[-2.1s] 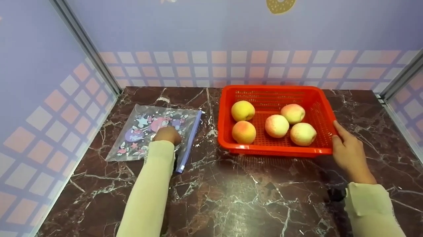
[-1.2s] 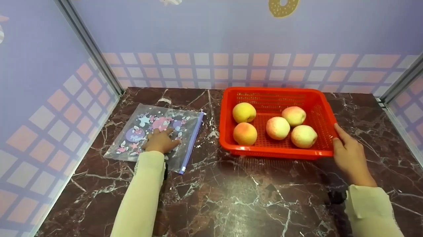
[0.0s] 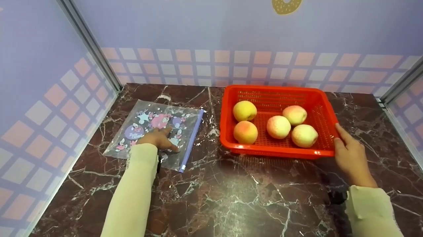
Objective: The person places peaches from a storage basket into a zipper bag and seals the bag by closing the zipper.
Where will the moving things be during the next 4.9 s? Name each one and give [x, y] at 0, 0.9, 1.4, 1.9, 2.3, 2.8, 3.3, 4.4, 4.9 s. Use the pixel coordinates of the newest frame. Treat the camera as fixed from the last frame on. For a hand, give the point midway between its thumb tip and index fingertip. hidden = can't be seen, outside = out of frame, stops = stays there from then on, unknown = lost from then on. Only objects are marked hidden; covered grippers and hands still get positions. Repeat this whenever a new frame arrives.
left hand: [173, 134] [174, 135] [175, 134] [176, 134] [176, 134] [175, 134] [174, 134] [186, 128] [191, 132]

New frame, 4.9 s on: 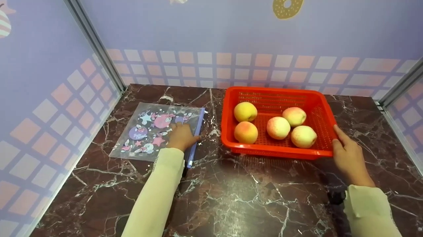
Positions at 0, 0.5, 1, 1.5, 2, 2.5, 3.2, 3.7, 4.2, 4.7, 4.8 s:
right hand: [333, 128] [333, 128] [333, 128] [333, 128] [332, 128] [330, 129] [315, 126] [302, 125] [289, 125] [278, 124] [276, 124]

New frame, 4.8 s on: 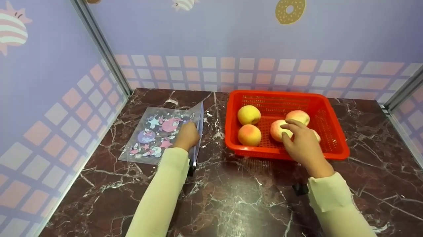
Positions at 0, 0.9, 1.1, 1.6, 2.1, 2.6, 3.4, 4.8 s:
right hand: [280, 127] [267, 127] [265, 127] [261, 127] [255, 128] [250, 129] [242, 131] [225, 132]

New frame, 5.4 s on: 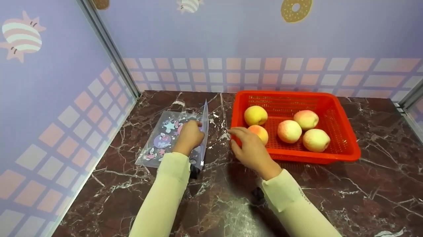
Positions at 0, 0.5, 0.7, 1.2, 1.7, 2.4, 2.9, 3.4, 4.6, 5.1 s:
right hand: [227, 133] [224, 133] [223, 133] [218, 134] [215, 135] [210, 138] [206, 139] [205, 137] stops

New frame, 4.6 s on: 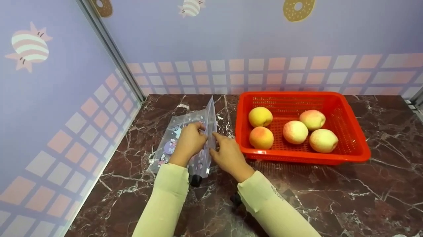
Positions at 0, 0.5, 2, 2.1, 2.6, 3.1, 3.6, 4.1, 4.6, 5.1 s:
clear zipper bag with cartoon print: [188, 140] [186, 141] [186, 135] [186, 135] [184, 131] [184, 129] [189, 131] [195, 131] stops
left hand: [203, 131] [204, 132] [181, 114] [179, 114] [168, 110] [162, 109] [174, 110] [187, 110] [195, 108] [198, 107]
right hand: [209, 138] [206, 138] [213, 139] [213, 138] [214, 135] [215, 133] [214, 132] [216, 129] [218, 129] [222, 129]

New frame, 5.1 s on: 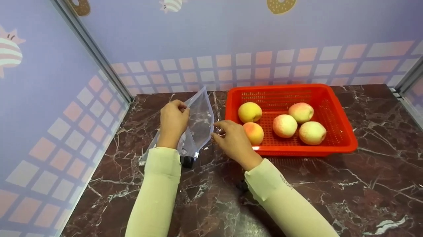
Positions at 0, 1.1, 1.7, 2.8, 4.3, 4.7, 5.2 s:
clear zipper bag with cartoon print: [185, 130] [187, 130] [189, 128] [194, 127] stops
left hand: [185, 106] [191, 105] [194, 104] [199, 102] [205, 102] stops
right hand: [211, 127] [229, 123] [236, 124] [243, 123] [243, 131] [244, 131] [244, 126]

